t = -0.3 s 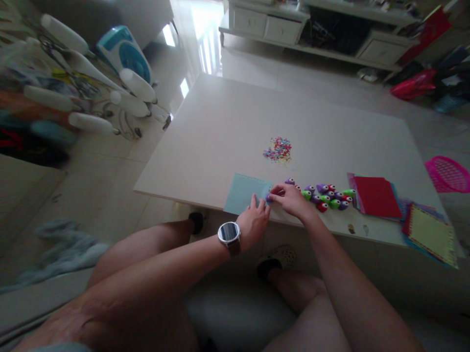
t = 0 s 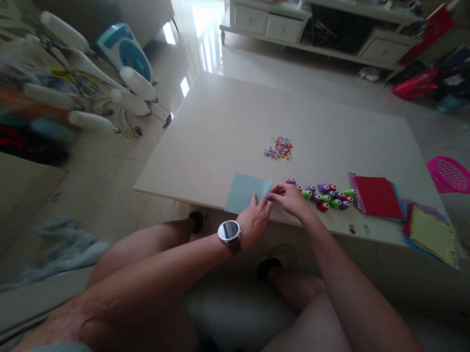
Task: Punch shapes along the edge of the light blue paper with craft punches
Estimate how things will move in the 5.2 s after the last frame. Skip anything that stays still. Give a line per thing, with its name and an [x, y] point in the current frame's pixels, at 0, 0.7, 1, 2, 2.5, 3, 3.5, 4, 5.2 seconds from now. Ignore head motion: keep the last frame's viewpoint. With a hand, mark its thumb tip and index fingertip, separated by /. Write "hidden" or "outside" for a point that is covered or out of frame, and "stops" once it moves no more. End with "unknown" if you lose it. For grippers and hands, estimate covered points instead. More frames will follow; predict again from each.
purple craft punch: [270, 197] [274, 193] [276, 192] [281, 194] [284, 195] [270, 185] hidden hidden [202, 158]
left hand: [264, 219]/[272, 207] [265, 219]/[270, 199] [265, 220]/[263, 206] [263, 220]/[267, 202] [261, 217]/[261, 201] [271, 192]/[266, 184] [239, 183]/[242, 180] [225, 176]/[227, 178] [255, 213]/[265, 207]
right hand: [269, 195]/[269, 196] [270, 195]/[271, 194] [275, 192]/[275, 191] [281, 190]/[276, 179] [286, 197]/[283, 192] [273, 192]/[270, 185] [263, 198]/[260, 195] [262, 205]/[255, 201] [309, 186]/[302, 180]

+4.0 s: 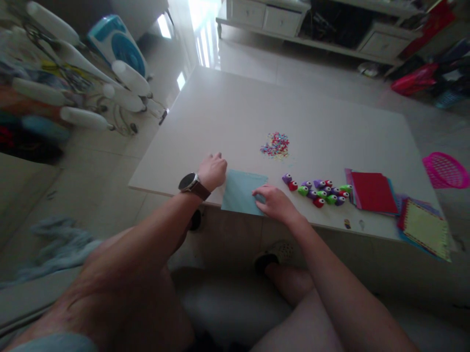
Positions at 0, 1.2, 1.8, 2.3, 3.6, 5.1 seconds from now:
green craft punch: [303, 191] [303, 191] [303, 191] [303, 191] [299, 194] [270, 195]
left hand: [221, 172]/[223, 175] [251, 210]/[261, 203] [253, 209]/[261, 207] [253, 208]/[260, 206] [255, 205]/[260, 205] [261, 205]/[263, 206]
right hand: [258, 202]/[251, 197] [305, 182]/[299, 176] [293, 185]/[289, 179] [303, 184]/[298, 176] [303, 196]/[300, 193] [272, 197]/[274, 195]

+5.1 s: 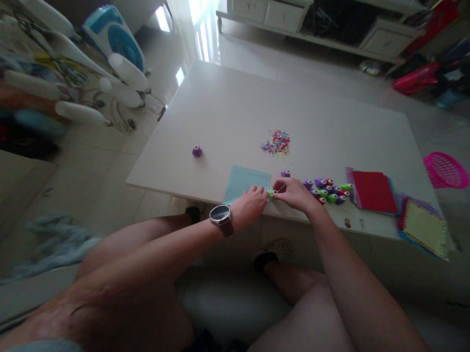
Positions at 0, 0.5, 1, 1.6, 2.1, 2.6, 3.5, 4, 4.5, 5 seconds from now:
green craft punch: [271, 194] [270, 192] [269, 191] [269, 190] hidden hidden [281, 192] [281, 193] [281, 194] [262, 182]
left hand: [261, 203]/[263, 204] [260, 210]/[265, 203] [257, 208]/[263, 202] [255, 206]/[264, 200] [255, 204]/[271, 194] [253, 205]/[269, 197] [253, 200]/[257, 200] [255, 201]/[257, 200] [255, 202]/[258, 200] [268, 187]/[263, 180]
right hand: [272, 195]/[274, 193] [271, 195]/[272, 192] [270, 193]/[269, 191] [269, 191]/[270, 192] [270, 190]/[268, 190] [269, 190]/[268, 191] [285, 193]/[278, 189] [281, 191]/[272, 179] [285, 196]/[278, 190] [265, 189]/[263, 182]

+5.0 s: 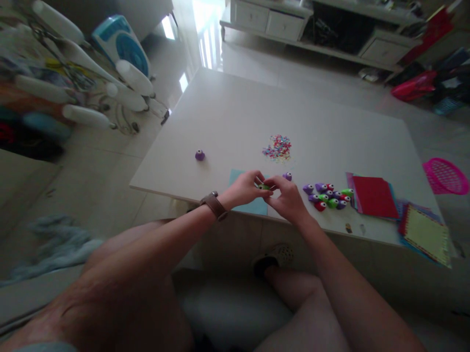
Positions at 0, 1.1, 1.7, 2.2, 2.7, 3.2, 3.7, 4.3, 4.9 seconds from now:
green craft punch: [264, 186] hidden hidden [209, 159] stops
red craft punch: [285, 185] [285, 185] [285, 185] [285, 185] [285, 185] [285, 185] [285, 185] [282, 192] [280, 194]
left hand: [270, 192]/[265, 184] [223, 176]/[231, 174] [223, 176]/[224, 171] [251, 203]/[259, 202] [257, 206]/[262, 206] [258, 207]/[260, 208] [260, 217]/[266, 215] [258, 215]/[266, 214] [255, 215]/[263, 211]
right hand: [267, 194]/[264, 186] [219, 253]/[217, 253] [223, 250]/[220, 249] [226, 245]/[225, 243] unknown

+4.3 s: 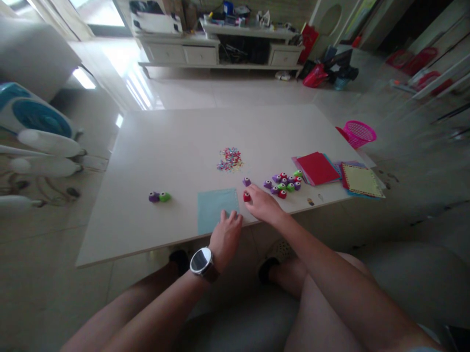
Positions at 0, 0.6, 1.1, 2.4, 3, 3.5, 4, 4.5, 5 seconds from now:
red craft punch: [247, 197] [247, 199] [247, 206] [242, 210] [238, 209] [241, 205] [242, 203] [240, 204] [251, 198]
left hand: [233, 228]/[240, 223] [231, 229]/[237, 221] [230, 227]/[235, 225] [232, 230]/[237, 224] [231, 230]/[238, 219] [232, 229]/[242, 212] [228, 233]/[243, 209] [232, 231]/[238, 213] [230, 230]/[234, 222]
right hand: [249, 201]/[245, 198] [247, 202]/[247, 200] [246, 206]/[245, 206] [240, 210]/[242, 209] [237, 210]/[237, 210] [237, 210]/[237, 210] [237, 211]/[238, 209] [237, 212]/[236, 209] [251, 203]/[247, 203]

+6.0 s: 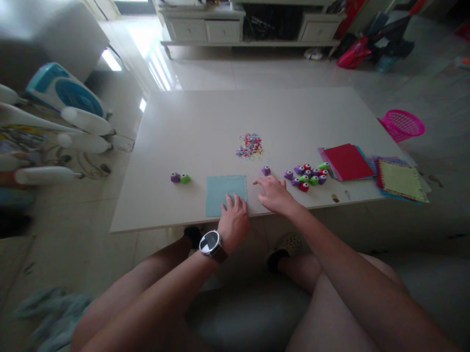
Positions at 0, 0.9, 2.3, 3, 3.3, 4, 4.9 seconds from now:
red craft punch: hidden hidden [263, 189] [234, 191] [208, 189] hidden [186, 185]
left hand: [243, 216]/[243, 200] [246, 220]/[244, 206] [249, 213]/[248, 200] [240, 193]/[237, 189] [209, 192]/[210, 188] [204, 195]/[209, 191] [243, 216]/[251, 210]
right hand: [262, 194]/[253, 185] [260, 188]/[253, 171] [266, 192]/[258, 186] [242, 200]/[238, 193] [245, 203]/[238, 196] [246, 206]/[241, 204] [264, 187]/[263, 171]

